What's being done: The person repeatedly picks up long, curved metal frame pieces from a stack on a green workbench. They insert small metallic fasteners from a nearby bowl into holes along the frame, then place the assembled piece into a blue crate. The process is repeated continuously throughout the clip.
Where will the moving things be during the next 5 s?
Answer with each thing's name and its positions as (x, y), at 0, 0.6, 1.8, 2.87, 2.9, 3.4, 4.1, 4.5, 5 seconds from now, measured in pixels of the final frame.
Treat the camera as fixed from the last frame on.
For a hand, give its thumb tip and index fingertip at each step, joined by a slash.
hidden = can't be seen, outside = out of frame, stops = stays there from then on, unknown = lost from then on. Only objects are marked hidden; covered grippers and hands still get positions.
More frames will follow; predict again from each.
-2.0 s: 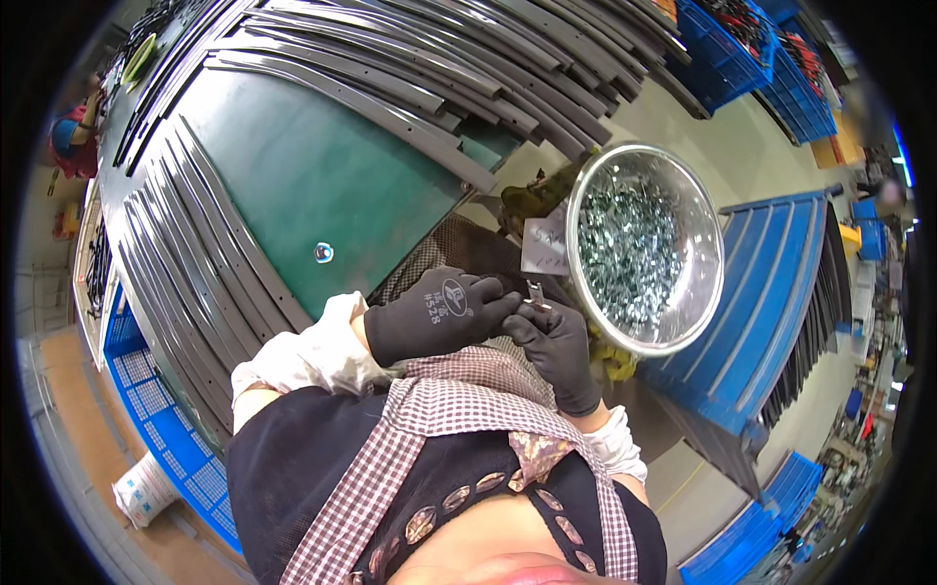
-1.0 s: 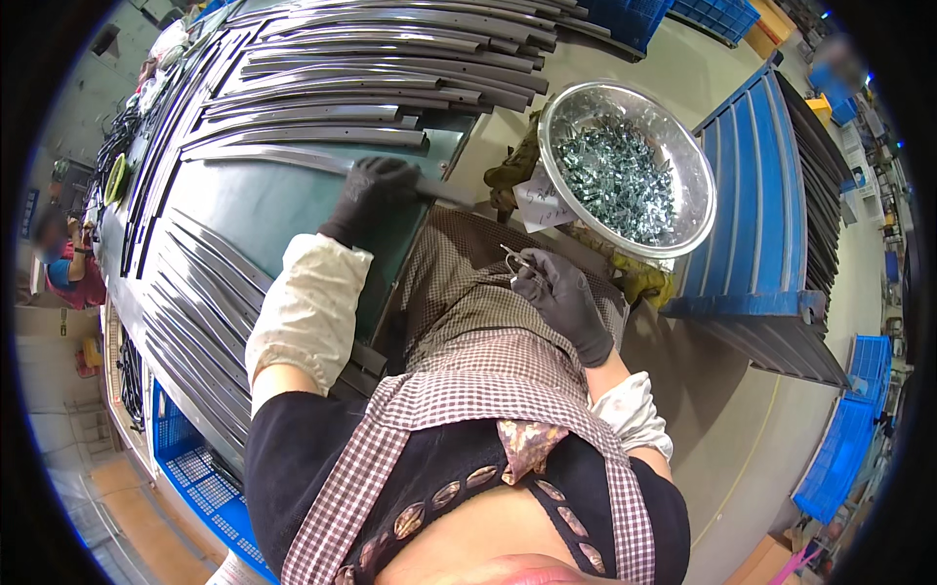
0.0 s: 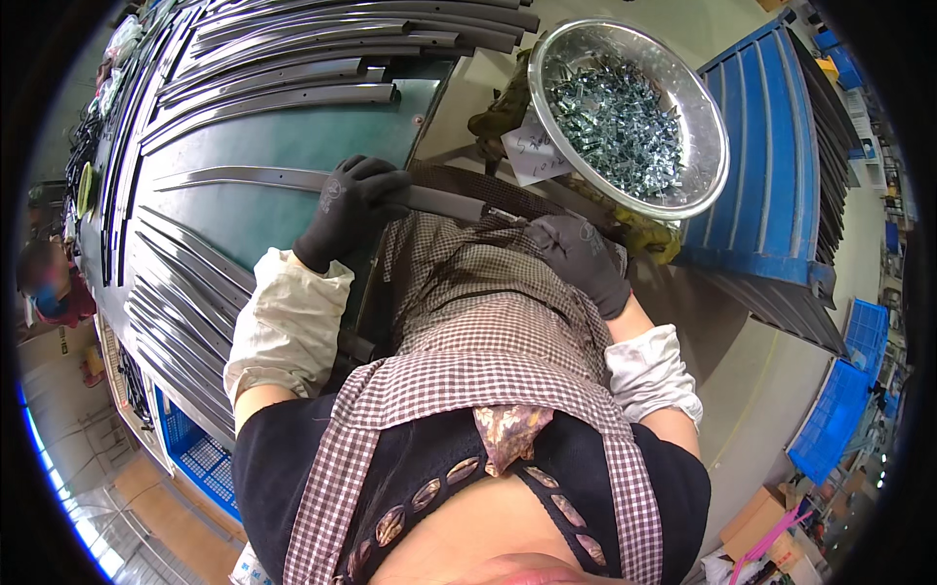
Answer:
long curved dark metal frame piece: (319, 181) (302, 216) (255, 268) stops
long curved dark metal frame piece: (266, 101) (266, 101) (312, 165) (319, 167) (319, 167) (317, 170) (317, 173) (295, 217) (272, 237)
thin metal insertion tool: (509, 218) hidden hidden (484, 243) (485, 243) (476, 228) (494, 227) (517, 220) hidden
left hand: (400, 211)/(404, 179) (377, 243)/(386, 218) (421, 204)/(423, 175) (444, 290)/(472, 267) (443, 289)/(471, 265) (411, 217)/(423, 185) (411, 213)/(419, 182) (387, 251)/(396, 225) (316, 102)/(316, 67)
right hand: (530, 232)/(535, 231) (531, 232)/(541, 225) (635, 150)/(629, 147) (480, 296)/(470, 269) (478, 299)/(469, 267) (472, 235)/(476, 209) (506, 237)/(514, 235) (525, 221)/(542, 214) (653, 167)/(652, 156)

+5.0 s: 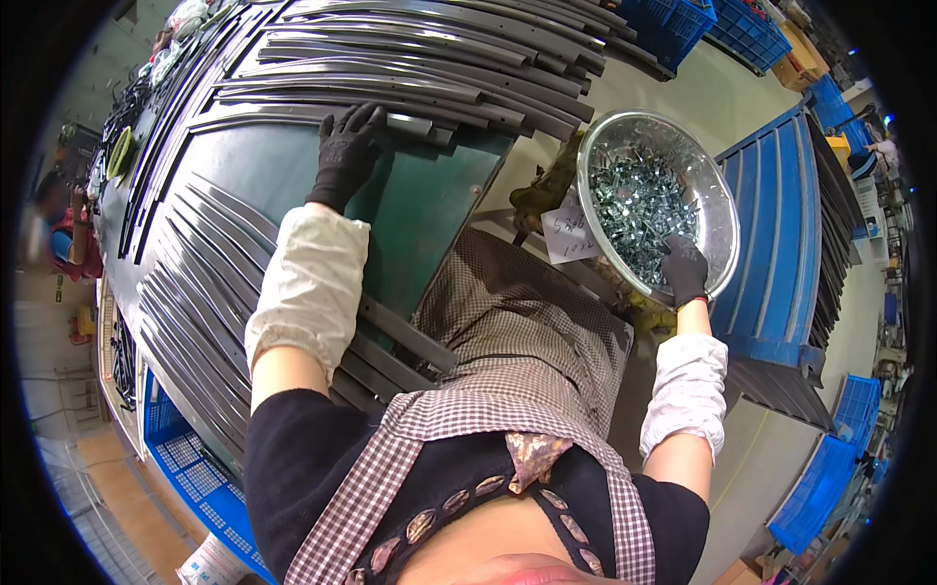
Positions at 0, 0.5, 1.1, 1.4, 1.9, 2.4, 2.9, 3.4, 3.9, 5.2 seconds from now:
long curved dark metal frame piece: (319, 116) (361, 210) (372, 212) (372, 212) (376, 212) (375, 213) (380, 219) (333, 250) stops
long curved dark metal frame piece: (312, 110) (312, 110) (312, 110) (312, 110) (312, 110) (312, 110) (312, 110) (312, 110) (358, 158) (372, 194)
thin metal insertion tool: hidden hidden hidden (520, 329) (534, 276) (514, 255) (508, 281) hidden hidden (519, 290)
small silver fastener clip: hidden hidden (509, 305) (501, 327) (515, 286) hidden hidden hidden hidden hidden
left hand: (376, 144)/(383, 111) (470, 280)/(481, 247) (497, 337)/(498, 322) (481, 343)/(498, 325) (460, 259)/(474, 222) (446, 260)/(460, 233) (444, 261)/(457, 237) (404, 212)/(411, 194) (417, 194)/(420, 176) (467, 299)/(492, 265)
right hand: (668, 255)/(669, 244) (633, 254)/(629, 251) (515, 324)/(513, 285) (513, 347)/(498, 320) (520, 299)/(522, 275) (513, 271)/(511, 265) (517, 293)/(525, 292) (646, 250)/(663, 238) (663, 248)/(669, 241) (509, 320)/(515, 284)

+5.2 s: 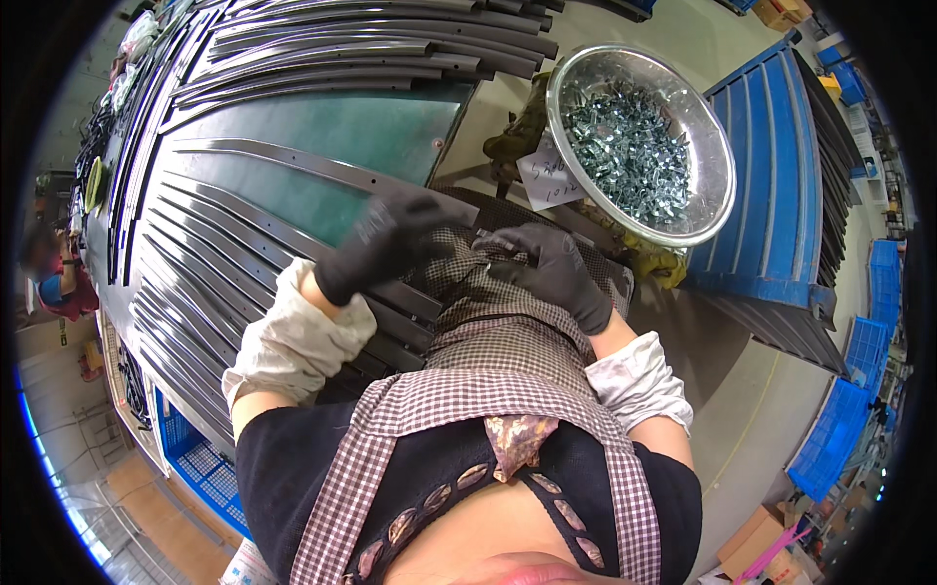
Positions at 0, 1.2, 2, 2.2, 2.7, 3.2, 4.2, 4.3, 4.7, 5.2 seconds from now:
long curved dark metal frame piece: (325, 167) (319, 186) (295, 213) stops
long curved dark metal frame piece: (297, 73) (297, 73) (314, 66) (312, 103) (353, 160) (368, 173) stops
thin metal insertion tool: (498, 243) (475, 243) hidden hidden hidden hidden (529, 251) (523, 253) (518, 263) (533, 281)
small silver fastener clip: hidden hidden hidden hidden hidden hidden (529, 263) (527, 266) (527, 282) (504, 303)
left hand: (442, 260)/(463, 220) (406, 225)/(420, 197) (358, 85)/(363, 52) (374, 139)/(388, 111) (442, 195)/(438, 184) (498, 301)/(499, 268) (457, 233)/(471, 203) (456, 233)/(469, 204) (460, 251)/(476, 216) (478, 304)/(501, 290)
right hand: (490, 276)/(493, 237) (482, 255)/(489, 246) (646, 197)/(652, 192) (652, 189)/(659, 186) (670, 170)/(672, 176) (532, 253)/(526, 224) (530, 270)/(537, 235) (528, 267)/(534, 236) (530, 273)/(523, 261) (509, 308)/(498, 286)

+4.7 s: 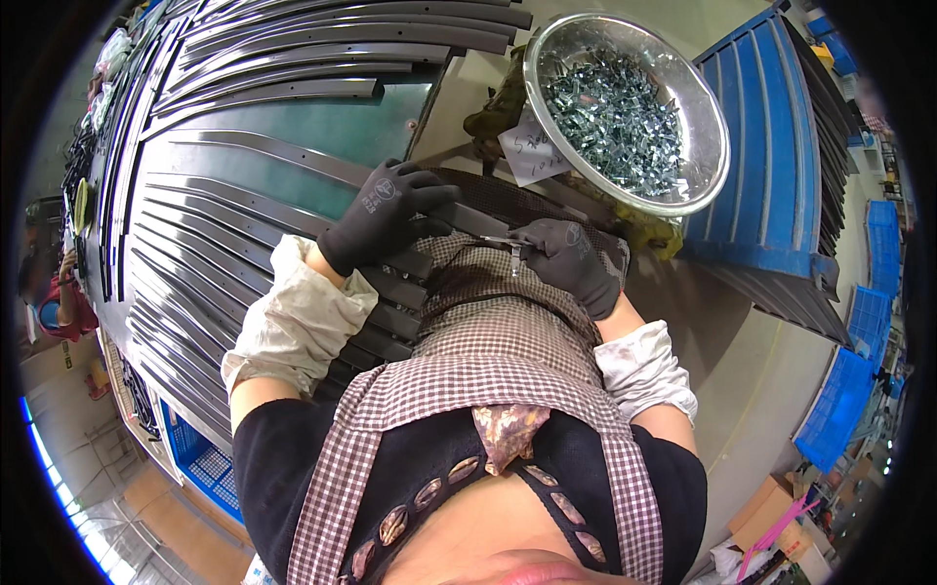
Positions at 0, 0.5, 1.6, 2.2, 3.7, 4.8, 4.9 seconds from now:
long curved dark metal frame piece: (341, 170) (341, 167) (340, 169) (340, 169) (274, 250) (283, 218) (283, 218)
thin metal insertion tool: (505, 241) (519, 260) (517, 242) (517, 203) hidden (491, 227) (503, 223)
small silver fastener clip: (515, 260) (490, 285) hidden hidden hidden hidden hidden
left hand: (443, 234)/(457, 196) (464, 287)/(486, 271) (437, 215)/(448, 184) (434, 208)/(442, 177) (387, 306)/(409, 273) (475, 282)/(478, 248) (469, 274)/(470, 255)
right hand: (518, 252)/(510, 239) (496, 289)/(483, 267) (522, 247)/(528, 212) (504, 222)/(512, 207) (621, 167)/(632, 142) (485, 258)/(472, 247) (486, 259)/(472, 245)

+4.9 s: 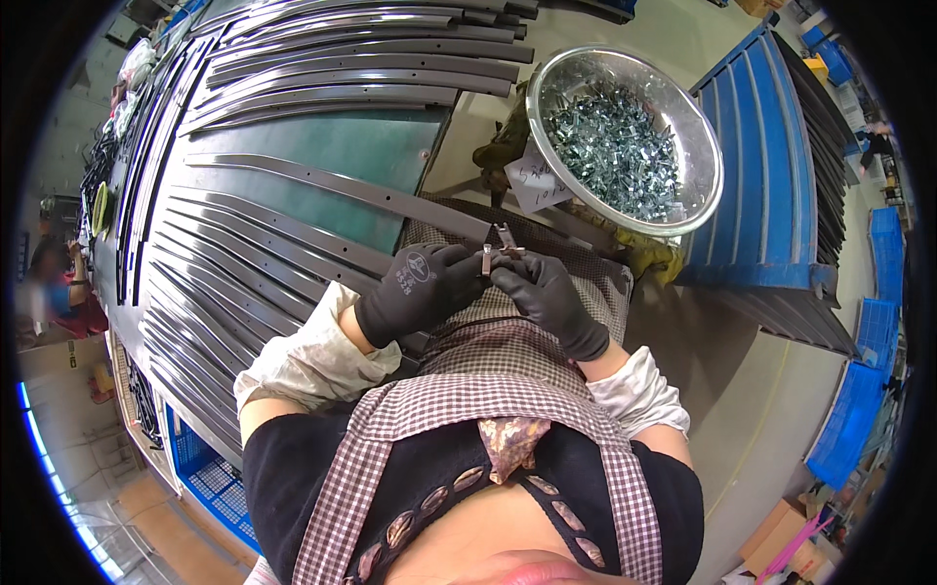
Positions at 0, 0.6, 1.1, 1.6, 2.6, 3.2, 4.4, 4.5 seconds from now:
long curved dark metal frame piece: (341, 183) (341, 183) (343, 182) (342, 188) (306, 218) (304, 232) stops
thin metal insertion tool: (508, 244) (495, 259) (516, 233) (494, 222) hidden hidden (497, 268) (497, 270)
small silver fastener clip: (486, 259) (487, 301) (497, 240) hidden hidden hidden hidden hidden
left hand: (476, 292)/(477, 273) (461, 312)/(484, 293) (433, 230)/(444, 200) (435, 236)/(446, 207) (431, 278)/(456, 243) (365, 137)/(367, 109) (473, 298)/(481, 287) (473, 298)/(481, 286)
right hand: (492, 277)/(479, 264) (494, 306)/(480, 283) (513, 248)/(511, 221) (492, 238)/(499, 232) (618, 192)/(623, 177) (637, 184)/(642, 180) (489, 309)/(483, 291) (489, 309)/(484, 293)

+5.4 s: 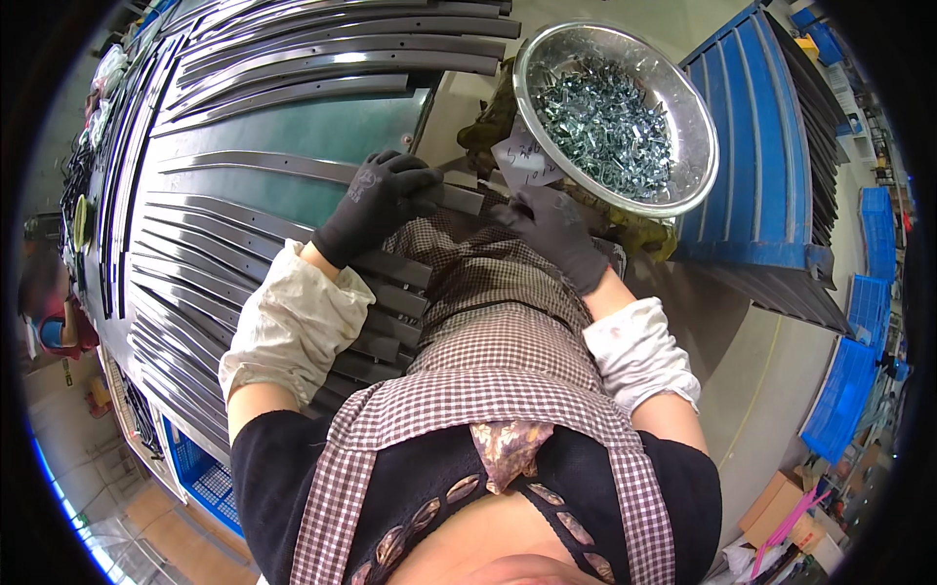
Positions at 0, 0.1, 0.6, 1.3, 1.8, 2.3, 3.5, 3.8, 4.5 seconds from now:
long curved dark metal frame piece: (322, 168) (323, 171) (322, 172) (311, 203) (281, 225) stops
long curved dark metal frame piece: (278, 94) (278, 94) (278, 94) (278, 94) (278, 94) (304, 146) (327, 173) (327, 174) (311, 176)
thin metal insertion tool: (505, 193) (512, 200) (500, 215) hidden hidden hidden (485, 226) (504, 203) (512, 227)
left hand: (430, 206)/(438, 178) (429, 205)/(437, 177) (430, 205)/(436, 178) (426, 253)/(456, 215) (354, 163)/(361, 146) (391, 165)/(395, 142) (432, 219)/(445, 186) (431, 215)/(442, 185) (436, 219)/(450, 190)
right hand: (504, 205)/(518, 207) (518, 217)/(530, 220) (513, 231)/(518, 231) (602, 169)/(614, 152) (623, 159)/(624, 151) (595, 175)/(588, 173) (499, 230)/(501, 205) (508, 214)/(518, 210) (520, 235)/(530, 233)

